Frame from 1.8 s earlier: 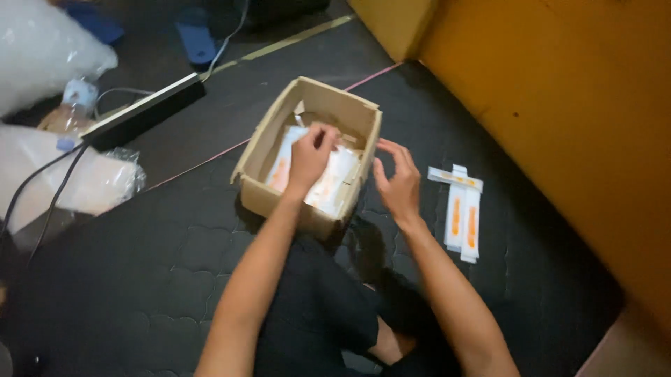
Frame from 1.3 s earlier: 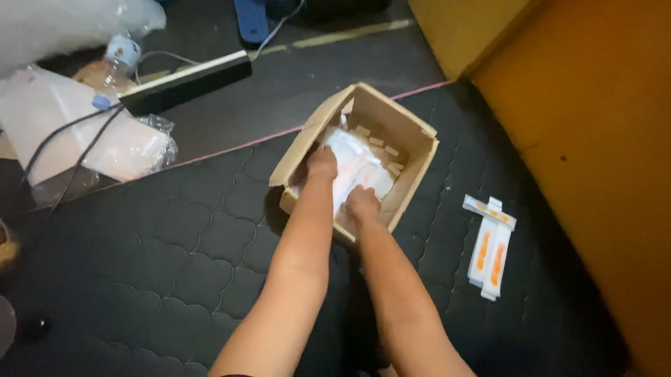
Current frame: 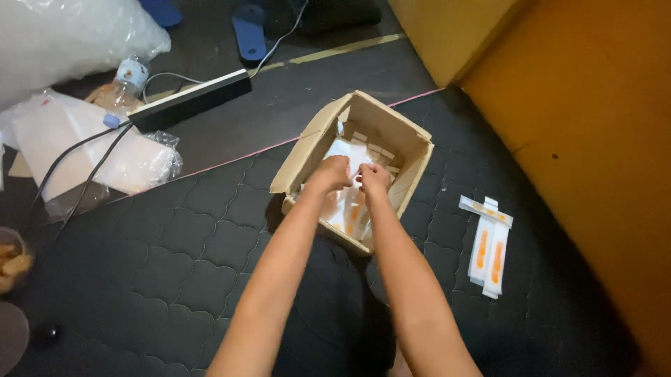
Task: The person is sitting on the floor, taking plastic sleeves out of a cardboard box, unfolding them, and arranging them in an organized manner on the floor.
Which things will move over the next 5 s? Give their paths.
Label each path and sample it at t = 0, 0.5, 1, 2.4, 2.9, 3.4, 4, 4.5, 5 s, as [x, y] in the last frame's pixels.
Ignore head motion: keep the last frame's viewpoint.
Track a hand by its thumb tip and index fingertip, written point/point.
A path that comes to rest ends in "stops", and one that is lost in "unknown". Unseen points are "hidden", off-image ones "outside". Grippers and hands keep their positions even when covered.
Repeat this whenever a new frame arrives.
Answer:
translucent plastic sleeve with orange print: [354, 204] [391, 183] [461, 259] [455, 271] [456, 263] [452, 268] stops
left hand: [349, 185]/[347, 174] [352, 194]/[358, 186] [438, 255]/[443, 253] [421, 250]/[427, 252] [460, 294]/[453, 284] [433, 257]/[432, 273] [414, 255]/[418, 258] [413, 250]/[420, 249] [410, 250]/[417, 251]
right hand: [359, 170]/[360, 167] [412, 182]/[408, 170] [497, 275]/[499, 266] [487, 289]/[485, 286] [492, 286]/[492, 283] [484, 287]/[484, 285] stops

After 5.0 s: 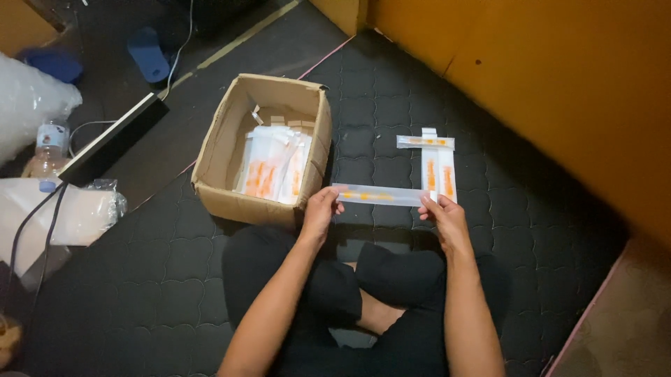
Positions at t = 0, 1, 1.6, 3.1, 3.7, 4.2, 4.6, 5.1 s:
left hand: [336, 191]/[345, 190] [337, 191]/[346, 189] [343, 194]/[342, 190] [338, 188]/[341, 186] [341, 190]/[343, 187] [341, 191]/[343, 189] [339, 193]/[342, 191] [358, 236]/[360, 233]
right hand: [422, 197]/[423, 201] [442, 203]/[435, 195] [427, 203]/[440, 188] [409, 201]/[406, 200] [384, 193]/[389, 195] [421, 199]/[423, 199] [420, 200]/[422, 198] [405, 162]/[418, 151]

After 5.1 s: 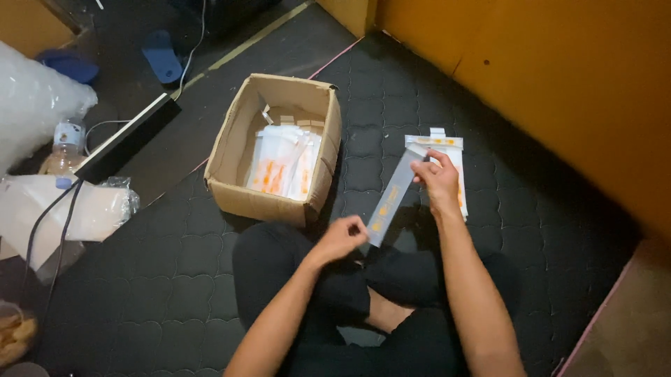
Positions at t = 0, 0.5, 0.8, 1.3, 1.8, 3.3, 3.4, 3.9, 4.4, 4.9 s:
translucent plastic sleeve with orange print: [393, 197] [391, 202] [393, 202] [392, 196] [392, 194] [380, 181] [379, 183] [377, 196] [382, 209] [368, 207]
left hand: [366, 238]/[368, 234] [375, 251]/[376, 249] [379, 250]/[378, 246] [375, 245]/[375, 242] [381, 242]/[377, 233] [370, 162]/[369, 156] [370, 150]/[369, 147] [374, 150]/[375, 151] [385, 173]/[383, 176] [380, 160]/[377, 163]
right hand: [413, 164]/[426, 153] [401, 168]/[406, 163] [399, 170]/[401, 163] [404, 168]/[405, 155] [403, 175]/[402, 152] [388, 207]/[390, 204] [387, 214]/[388, 211] [377, 235]/[381, 236] [378, 210]/[372, 212] [360, 222]/[350, 233]

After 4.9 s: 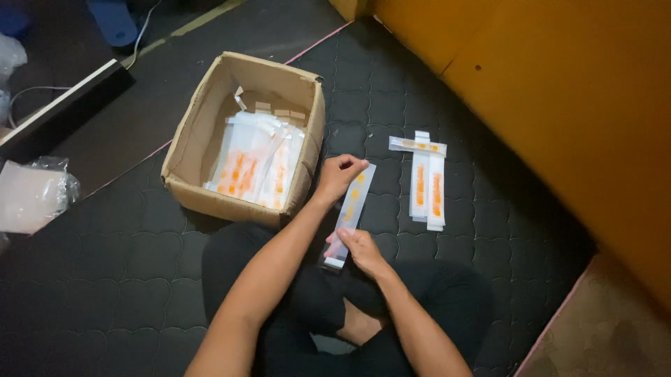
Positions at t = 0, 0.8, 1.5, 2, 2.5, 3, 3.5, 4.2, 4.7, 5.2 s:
translucent plastic sleeve with orange print: [350, 215] [350, 209] [351, 208] [352, 205] [373, 208] [391, 212] [387, 204] [380, 208] stops
left hand: [366, 166]/[363, 167] [364, 160]/[360, 162] [359, 156]/[356, 159] [352, 155]/[352, 159] [344, 169]/[347, 168] [348, 207]/[350, 205] [341, 202]/[350, 197] [340, 202]/[349, 200] [331, 195]/[339, 194] [329, 193]/[335, 190]
right hand: [340, 230]/[329, 241] [335, 236]/[327, 243] [337, 237]/[332, 246] [340, 235]/[337, 246] [383, 232]/[377, 237] [414, 220]/[414, 226] [397, 212]/[396, 213] [384, 201]/[381, 203] [412, 203]/[408, 209] [413, 209]/[409, 214]

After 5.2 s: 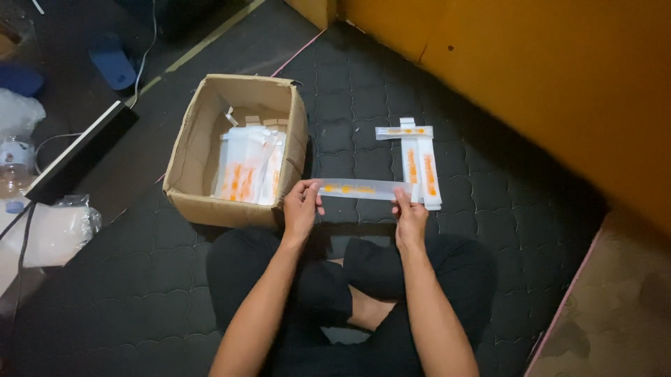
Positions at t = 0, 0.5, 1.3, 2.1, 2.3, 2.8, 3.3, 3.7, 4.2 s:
left hand: [315, 185]/[321, 181] [314, 186]/[320, 184] [315, 187]/[322, 186] [345, 226]/[348, 221] [355, 237]/[354, 232] [355, 238]/[351, 237] [355, 239]/[354, 237] [350, 234]/[353, 233] [358, 233]/[356, 228]
right hand: [398, 188]/[396, 194] [396, 188]/[394, 193] [399, 190]/[397, 194] [388, 160]/[387, 157] [360, 157]/[370, 133] [361, 163]/[361, 156] [361, 159]/[360, 151] [364, 158]/[363, 150] [364, 164]/[363, 155]

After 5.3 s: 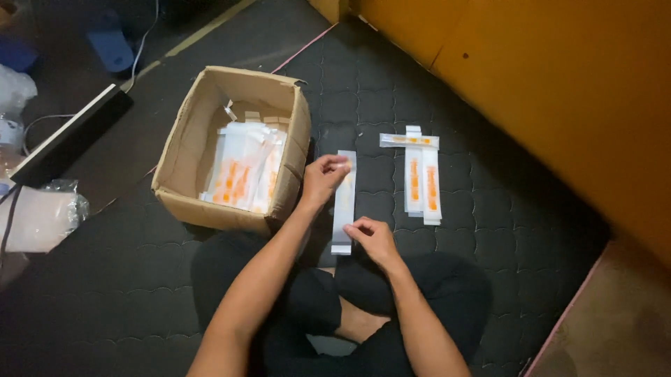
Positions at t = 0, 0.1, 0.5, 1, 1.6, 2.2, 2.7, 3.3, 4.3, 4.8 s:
translucent plastic sleeve with orange print: [344, 202] [344, 201] [342, 205] [344, 211] [340, 207] [341, 208] [340, 210] [379, 202] [369, 203] [369, 203]
left hand: [349, 170]/[345, 159] [347, 170]/[336, 150] [342, 161]/[341, 161] [349, 169]/[349, 171] [343, 164]/[341, 164] [344, 166]/[342, 165] [336, 165]/[334, 164] [322, 199]/[321, 200] [319, 200]/[329, 199] [316, 201]/[328, 198]
right hand: [345, 231]/[348, 234] [345, 230]/[348, 235] [341, 234]/[343, 238] [350, 175]/[340, 183] [331, 247]/[329, 243] [338, 252]/[332, 248] [370, 245]/[364, 242] [427, 208]/[427, 209] [412, 207]/[414, 214] [412, 207]/[414, 215]

